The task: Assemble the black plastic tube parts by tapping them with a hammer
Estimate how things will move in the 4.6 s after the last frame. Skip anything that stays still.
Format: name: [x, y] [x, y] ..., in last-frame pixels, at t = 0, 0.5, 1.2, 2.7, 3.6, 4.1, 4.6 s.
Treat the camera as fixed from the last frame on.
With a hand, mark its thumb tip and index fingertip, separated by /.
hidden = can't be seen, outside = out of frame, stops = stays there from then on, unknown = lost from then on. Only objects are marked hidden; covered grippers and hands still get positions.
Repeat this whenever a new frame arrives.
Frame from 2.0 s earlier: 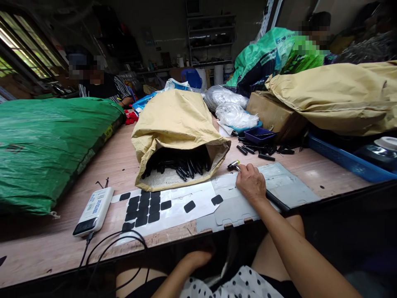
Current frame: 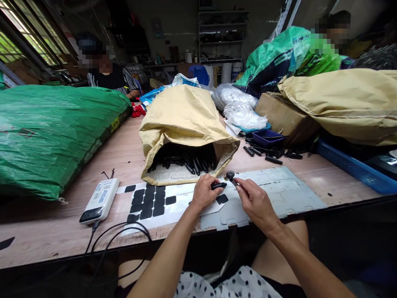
small hammer with black handle: [249, 197] [241, 200] [265, 190] [265, 189] [265, 190] [265, 189] [258, 189]
black plastic tube: hidden hidden hidden hidden [188, 173] [218, 185] [217, 186]
left hand: [221, 189]/[220, 185] [220, 189]/[219, 187] [216, 183]/[219, 183] [221, 254]/[222, 249] [189, 178]/[188, 175] [223, 189]/[220, 184] [218, 190]/[217, 185]
right hand: [238, 187]/[232, 180] [231, 189]/[225, 183] [249, 174]/[248, 168] [249, 175]/[248, 169] [249, 175]/[248, 169] [249, 175]/[248, 169] [247, 177]/[243, 170]

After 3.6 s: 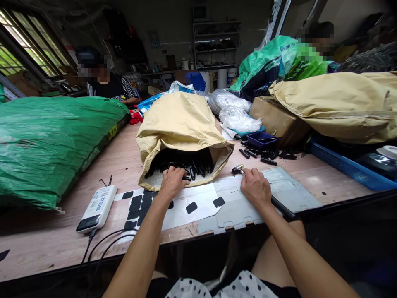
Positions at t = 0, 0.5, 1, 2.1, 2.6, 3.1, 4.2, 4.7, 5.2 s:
small hammer with black handle: [262, 191] [261, 191] [254, 190] [248, 194] [261, 194] stops
black plastic tube: [185, 177] [215, 188] [214, 189] [214, 191] [214, 188] [214, 187] hidden hidden hidden
black plastic tube: hidden hidden hidden hidden hidden hidden [182, 174] [183, 174] [204, 185]
left hand: [186, 182]/[186, 179] [220, 192]/[216, 188] [215, 193]/[214, 188] [214, 194]/[214, 189] [213, 190]/[214, 189] [211, 183]/[212, 192] [216, 248]/[219, 248] [181, 174]/[185, 170] [204, 188]/[204, 184]
right hand: [245, 177]/[244, 171] [245, 177]/[244, 171] [243, 179]/[239, 173] [239, 184]/[235, 177] [244, 180]/[242, 173] stops

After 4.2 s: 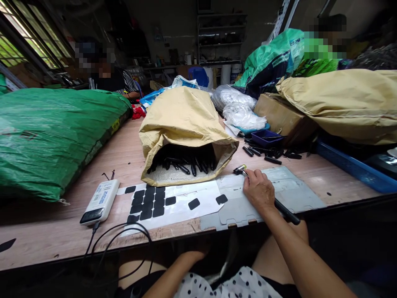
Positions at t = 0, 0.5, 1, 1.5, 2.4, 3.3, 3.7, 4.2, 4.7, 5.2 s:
small hammer with black handle: [264, 193] [264, 193] [264, 193] [264, 193] [241, 199] [265, 193] stops
black plastic tube: [184, 170] [185, 170] [207, 182] [217, 187] [217, 186] [217, 187] [222, 191] [216, 256] hidden hidden
left hand: [217, 244]/[220, 243] [184, 170]/[188, 166] [207, 185]/[207, 181] [218, 191]/[218, 186] [219, 189]/[218, 186] [217, 191]/[217, 187] [223, 197]/[225, 194] [227, 265]/[228, 264] unknown
right hand: [248, 177]/[246, 172] [248, 177]/[246, 172] [248, 178]/[246, 172] [249, 178]/[246, 172] [230, 189]/[225, 181] [248, 178]/[246, 172] stops

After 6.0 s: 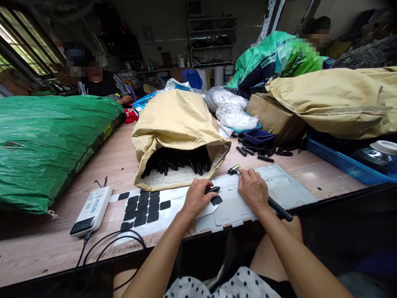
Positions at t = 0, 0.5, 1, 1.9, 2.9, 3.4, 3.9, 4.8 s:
small hammer with black handle: [259, 191] [258, 191] [239, 198] [253, 191] [261, 193] stops
black plastic tube: [212, 190] [211, 189] [211, 188] [211, 189] [210, 184] [233, 284] hidden hidden
left hand: [214, 193]/[214, 188] [213, 192]/[212, 188] [214, 191]/[213, 187] [211, 192]/[212, 187] [207, 182]/[211, 186] [234, 295]/[234, 284] [219, 249]/[223, 245] [193, 165]/[190, 169]
right hand: [242, 177]/[240, 172] [243, 177]/[240, 172] [229, 187]/[224, 181] [243, 178]/[240, 173] stops

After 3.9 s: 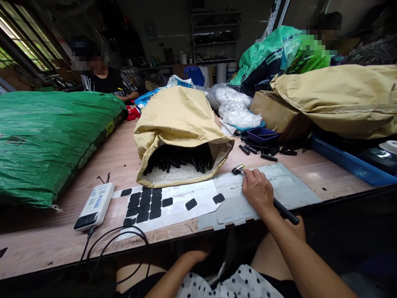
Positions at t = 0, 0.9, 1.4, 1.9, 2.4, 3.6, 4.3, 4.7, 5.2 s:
small hammer with black handle: [263, 192] [263, 192] [262, 192] [251, 190] [239, 198] [262, 193] stops
black plastic tube: hidden [191, 166] [212, 185] [212, 184] [211, 185] [212, 186] [210, 183] [211, 184] [226, 269]
left hand: [220, 247]/[224, 243] [195, 163]/[192, 167] [214, 189]/[213, 186] [214, 189]/[213, 185] [214, 189]/[213, 185] [213, 190]/[213, 186] [208, 180]/[207, 190] [209, 180]/[207, 191] [228, 272]/[224, 272]
right hand: [246, 177]/[245, 171] [246, 177]/[244, 172] [246, 177]/[244, 172] [241, 178]/[237, 172] [229, 186]/[223, 181] [245, 177]/[243, 172] stops

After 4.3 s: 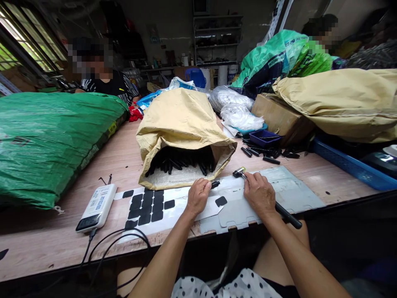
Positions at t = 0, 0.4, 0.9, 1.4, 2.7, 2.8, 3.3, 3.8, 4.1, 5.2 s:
black plastic tube: [213, 185] [214, 186] [229, 274] hidden hidden hidden hidden hidden hidden hidden
black plastic tube: [203, 169] [203, 169] [203, 169] [203, 169] [211, 184] [214, 189] [214, 188] [213, 187] [216, 188] [219, 190]
left hand: [210, 182]/[209, 192] [211, 183]/[210, 193] [231, 277]/[227, 276] [225, 262]/[227, 260] [211, 188]/[210, 186] [214, 192]/[212, 189] [216, 192]/[215, 188] [213, 189]/[214, 185] [214, 190]/[215, 188] [214, 191]/[217, 190]
right hand: [247, 180]/[246, 174] [248, 180]/[246, 174] [247, 180]/[246, 174] [247, 180]/[246, 174] [247, 180]/[245, 175] [247, 180]/[245, 175] [247, 180]/[245, 174] [240, 184]/[238, 174] [222, 192]/[223, 191] [219, 193]/[220, 191]

